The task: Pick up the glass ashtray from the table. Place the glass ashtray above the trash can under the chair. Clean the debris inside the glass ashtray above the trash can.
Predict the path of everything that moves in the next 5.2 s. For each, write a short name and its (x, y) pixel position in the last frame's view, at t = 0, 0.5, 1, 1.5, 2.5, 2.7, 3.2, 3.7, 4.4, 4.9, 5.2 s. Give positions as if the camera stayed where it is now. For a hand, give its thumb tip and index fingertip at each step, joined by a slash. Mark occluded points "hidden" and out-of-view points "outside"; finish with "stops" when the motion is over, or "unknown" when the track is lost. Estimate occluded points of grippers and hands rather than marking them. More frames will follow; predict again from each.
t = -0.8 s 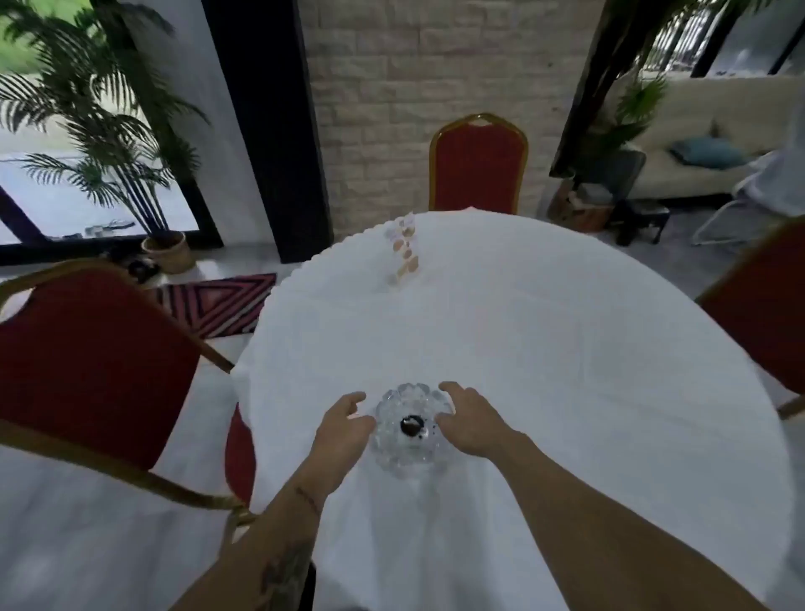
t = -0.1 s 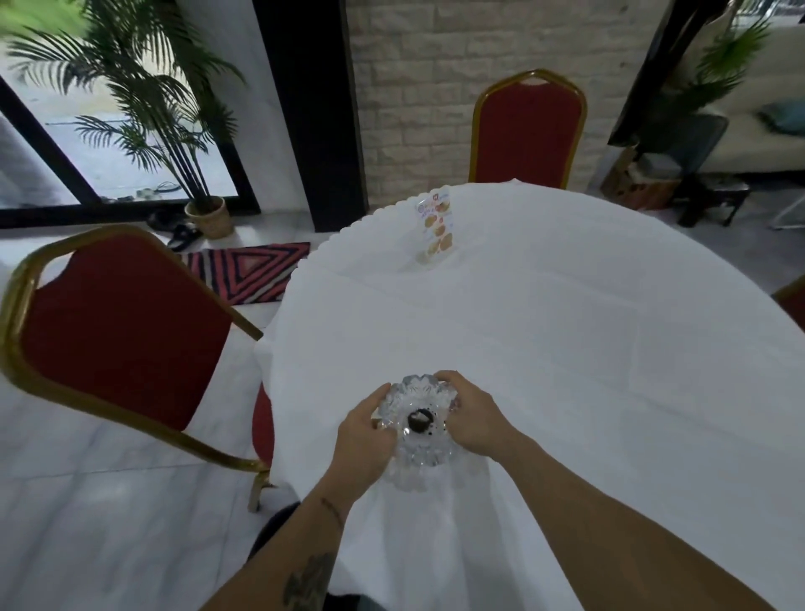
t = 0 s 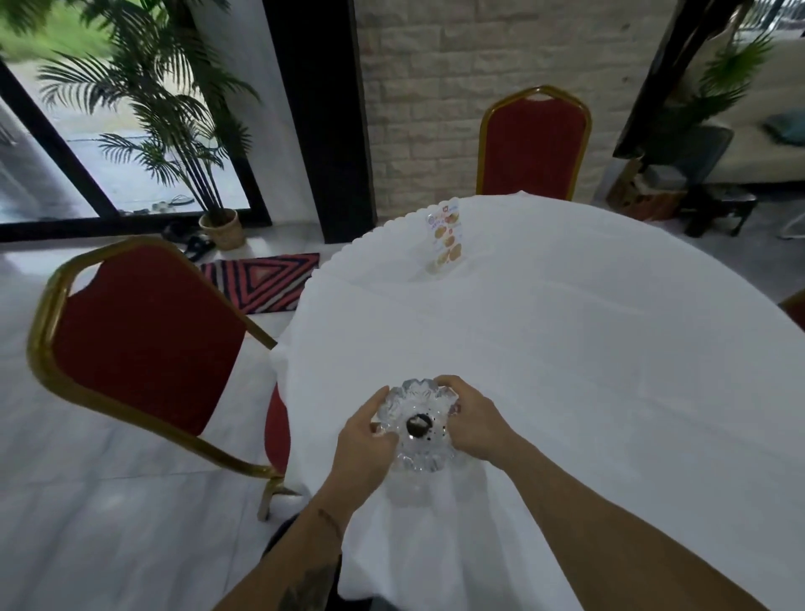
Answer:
glass ashtray: (419, 423) (254, 503) outside (203, 598) (298, 565) (298, 566) (295, 583) (287, 584) (275, 589) stops
left hand: (388, 440)/(390, 392) (238, 502)/(236, 455) outside/(84, 571) (186, 587)/(191, 558) (284, 565)/(288, 541) (282, 571)/(290, 549) (279, 593)/(288, 573) (265, 594)/(280, 569) (264, 596)/(273, 569) (259, 598)/(271, 568) (254, 593)/(270, 568)
right hand: (453, 419)/(431, 388) (318, 497)/(291, 438) (162, 608)/(149, 545) (230, 578)/(241, 533) (325, 566)/(313, 539) (321, 572)/(305, 558) (321, 586)/(308, 560) (313, 584)/(297, 564) (302, 582)/(283, 569) (291, 599)/(287, 565) (288, 597)/(283, 565)

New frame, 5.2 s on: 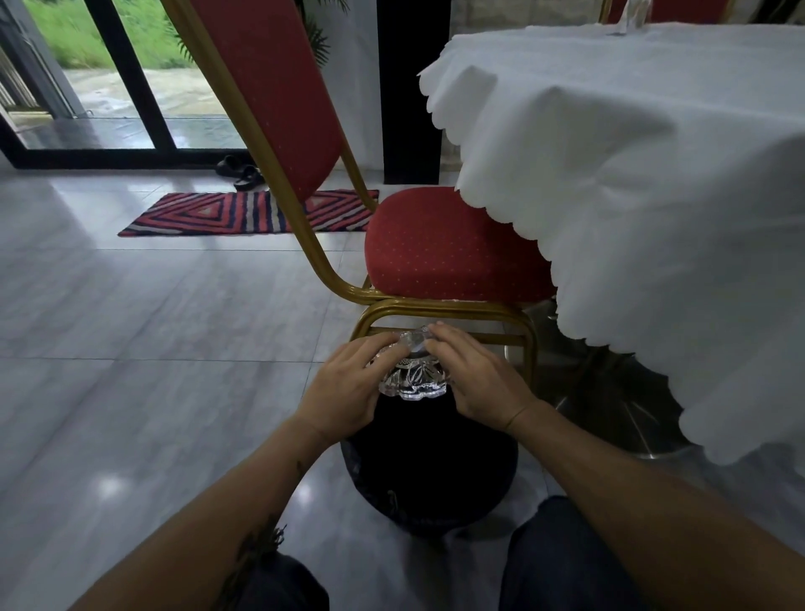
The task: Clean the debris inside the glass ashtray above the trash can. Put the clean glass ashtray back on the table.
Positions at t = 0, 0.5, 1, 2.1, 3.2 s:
glass ashtray: (413, 368) (406, 366) (407, 366) outside outside
left hand: (380, 382)/(404, 349) (366, 380)/(398, 345) (375, 351)/(382, 321) outside outside
right hand: (443, 375)/(425, 346) (437, 378)/(420, 349) (445, 363)/(434, 319) outside outside

